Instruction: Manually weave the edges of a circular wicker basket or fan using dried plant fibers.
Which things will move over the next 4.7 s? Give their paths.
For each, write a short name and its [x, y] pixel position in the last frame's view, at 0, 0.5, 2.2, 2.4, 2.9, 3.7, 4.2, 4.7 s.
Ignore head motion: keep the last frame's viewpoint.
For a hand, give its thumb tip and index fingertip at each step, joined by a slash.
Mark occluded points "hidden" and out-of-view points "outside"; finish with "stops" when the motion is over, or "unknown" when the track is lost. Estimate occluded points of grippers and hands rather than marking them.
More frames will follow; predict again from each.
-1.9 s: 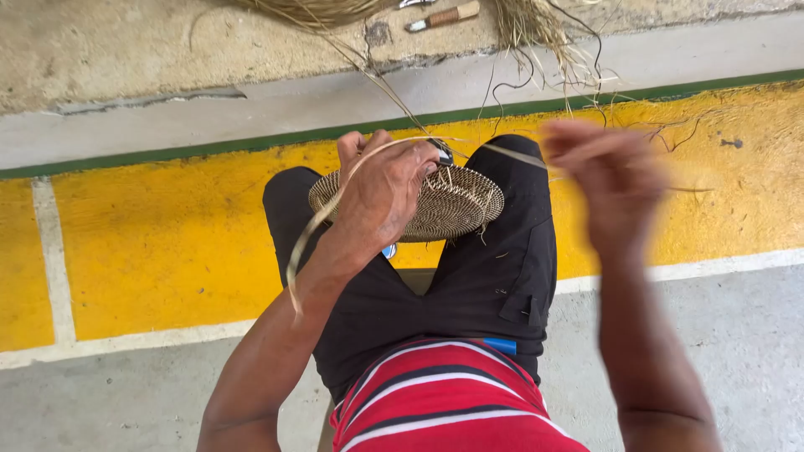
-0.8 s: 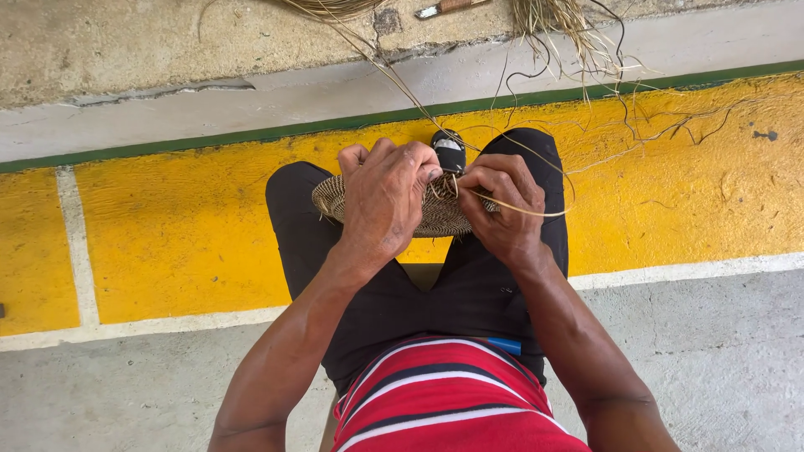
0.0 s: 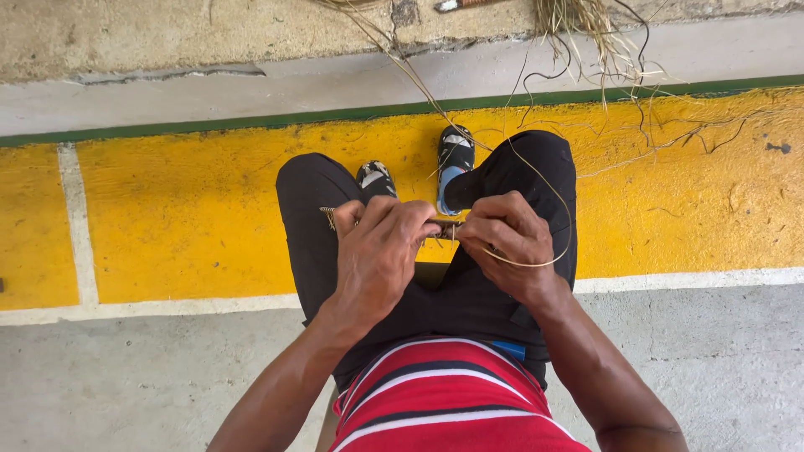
round woven wicker disc: [430, 230] [412, 229] [435, 207] [430, 207] [424, 208] [432, 208] [430, 204] [428, 199]
long pale fiber strand: [564, 250] [555, 299] hidden [493, 285] [554, 204] [542, 99] [417, 137] [476, 250]
left hand: [439, 229]/[431, 208] [425, 271]/[406, 262] [439, 193]/[452, 177] [438, 193]/[445, 170] [448, 201]/[445, 170] [428, 182]/[443, 175] [433, 177]/[440, 174] [433, 174]/[441, 165]
right hand: [458, 239]/[464, 231] [448, 265]/[466, 253] unknown

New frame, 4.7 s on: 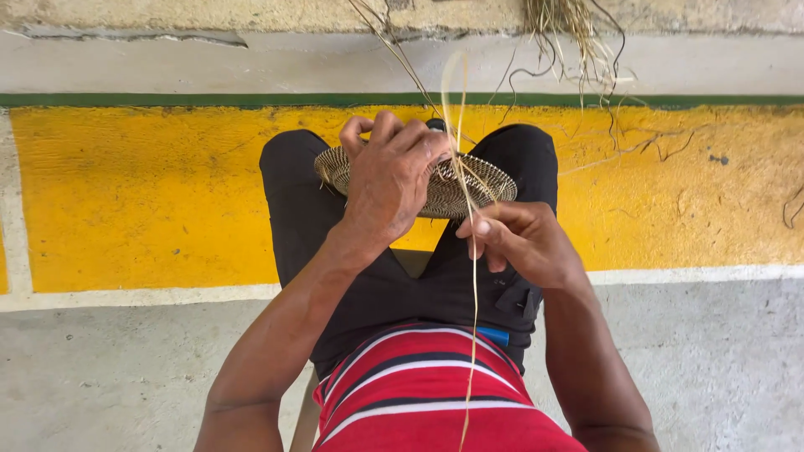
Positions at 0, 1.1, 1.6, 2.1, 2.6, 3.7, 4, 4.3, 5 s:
long pale fiber strand: [474, 239] [452, 257] [428, 255] [421, 261] [412, 255] [372, 313] stops
small wooden-handled knife: outside outside outside outside [472, 223] [457, 226] [455, 227] stops
left hand: [441, 159]/[451, 150] [465, 232]/[448, 225] [447, 224]/[449, 236] [436, 222]/[446, 227] [429, 217]/[437, 234] [431, 230]/[431, 247] stops
right hand: [479, 224]/[470, 234] [443, 283]/[457, 286] [461, 16]/[454, 7] [548, 25]/[533, 31] [466, 219]/[450, 220] [453, 229]/[441, 234] stops

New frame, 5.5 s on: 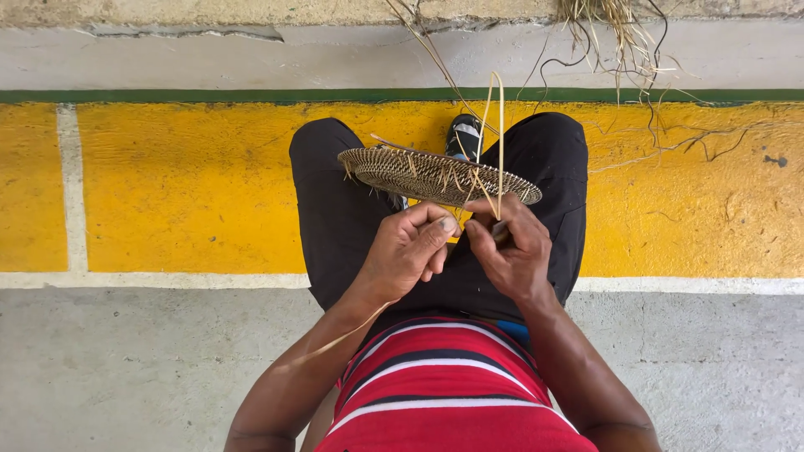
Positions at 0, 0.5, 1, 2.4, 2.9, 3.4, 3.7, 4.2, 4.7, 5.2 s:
round woven wicker disc: [437, 177] [437, 177] [437, 177] [445, 178] [450, 172] [456, 173] stops
long pale fiber strand: [381, 309] [388, 310] [385, 308] [475, 227] [527, 82] [480, 132] [496, 56] [521, 74] [554, 97] [490, 82]
small wooden-handled knife: [498, 230] [492, 232] [512, 302] outside stops
left hand: [449, 222]/[459, 234] [452, 227]/[455, 237] [449, 226]/[451, 236] [450, 164]/[458, 148] [465, 148]/[467, 134] [465, 153]/[465, 142] [464, 155]/[464, 136] [460, 162]/[463, 145] [454, 161]/[479, 128] [455, 160]/[486, 127]
right hand: [469, 224]/[475, 208] [466, 226]/[472, 221] [501, 294]/[504, 286] [497, 147]/[483, 136] [469, 30]/[466, 38] [484, 28]/[502, 59] outside unknown

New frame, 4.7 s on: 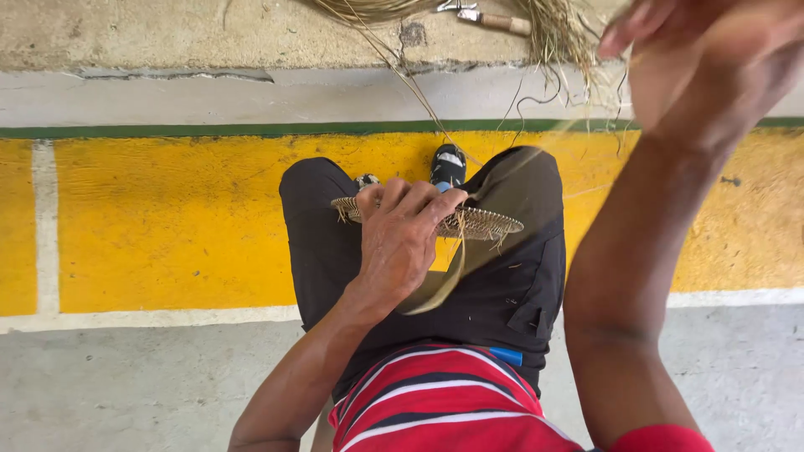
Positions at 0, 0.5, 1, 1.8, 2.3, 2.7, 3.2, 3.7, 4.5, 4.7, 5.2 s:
round woven wicker disc: [440, 221] [440, 219] [414, 220] [428, 213] [432, 219] [433, 220] [430, 218] [434, 218] stops
long pale fiber strand: [528, 157] [466, 136] [391, 175] outside [526, 21] [522, 21] [523, 25] [501, 86] [445, 135] [478, 238] [441, 75]
left hand: [437, 215]/[460, 187] [438, 215]/[467, 187] [459, 201]/[484, 180] [450, 169]/[465, 156] [445, 174]/[452, 169] [447, 174]/[450, 168] [449, 176]/[448, 170] [448, 180]/[447, 174] [443, 206]/[474, 183] stops
right hand: [587, 10]/[581, 26] [489, 98]/[482, 115] [486, 143]/[480, 154] [492, 145]/[508, 126] [510, 181]/[525, 169] [511, 176]/[527, 167] [502, 177]/[519, 170] [466, 190]/[471, 177] [490, 173]/[485, 158] [458, 140]/[470, 162] [494, 163]/[489, 164]

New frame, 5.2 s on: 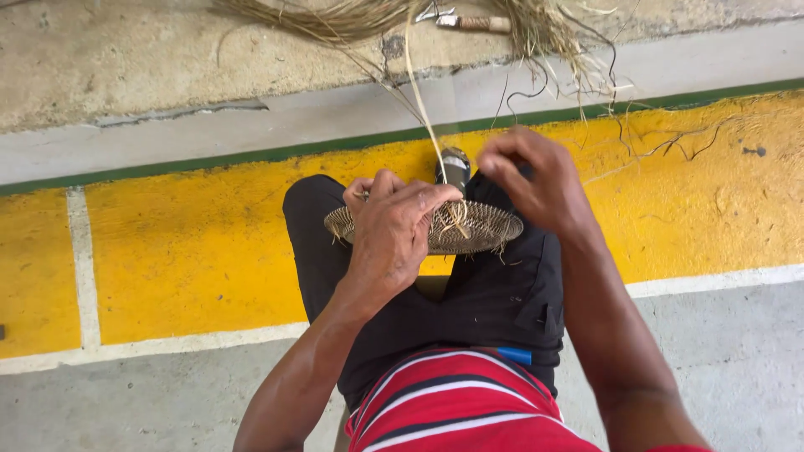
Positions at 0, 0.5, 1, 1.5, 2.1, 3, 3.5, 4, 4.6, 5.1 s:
round woven wicker disc: [433, 227] [434, 230] [436, 230] [434, 230] [439, 231] [440, 230] [441, 226] [437, 232] [438, 234] [453, 216]
long pale fiber strand: [415, 88] [359, 108] [413, 220] [406, 124] [435, 110] [387, 87] [272, 100] [470, 282] [453, 316] [505, 293]
left hand: [435, 212]/[459, 195] [434, 208]/[459, 194] [437, 216]/[461, 194] [435, 209]/[458, 190] [439, 215]/[466, 195] [434, 223]/[465, 204] [436, 217]/[463, 201] [435, 218]/[456, 198] [438, 218]/[464, 202] [451, 191]/[476, 171]
right hand: [481, 166]/[477, 167] [462, 225]/[474, 213] [450, 227]/[467, 213] [462, 239]/[469, 223] [476, 245]/[479, 229] [439, 175]/[446, 188] [427, 76]/[449, 104] [498, 157]/[490, 169] [471, 142]/[470, 149] [487, 79]/[494, 105]

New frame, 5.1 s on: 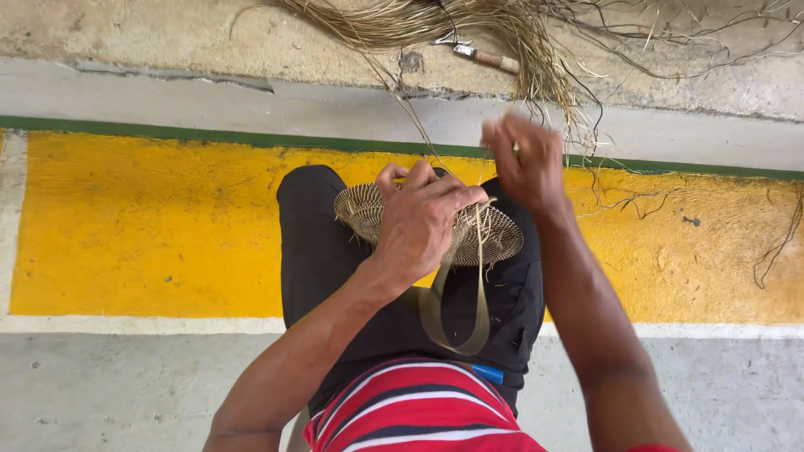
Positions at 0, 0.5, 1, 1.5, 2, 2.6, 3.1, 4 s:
round woven wicker disc: [452, 230] [444, 230] [447, 233] [425, 225] [432, 254] [441, 256] [452, 250] [450, 250]
long pale fiber strand: [482, 314] [479, 241] [473, 141] [537, 237] [531, 185] [531, 221] [563, 178] [489, 134]
left hand: [454, 206]/[481, 191] [448, 199]/[475, 186] [453, 205]/[479, 192] [470, 207]/[495, 191] [465, 194]/[477, 186] [474, 220]/[501, 207] [480, 214]/[502, 208] [482, 211]/[503, 208]

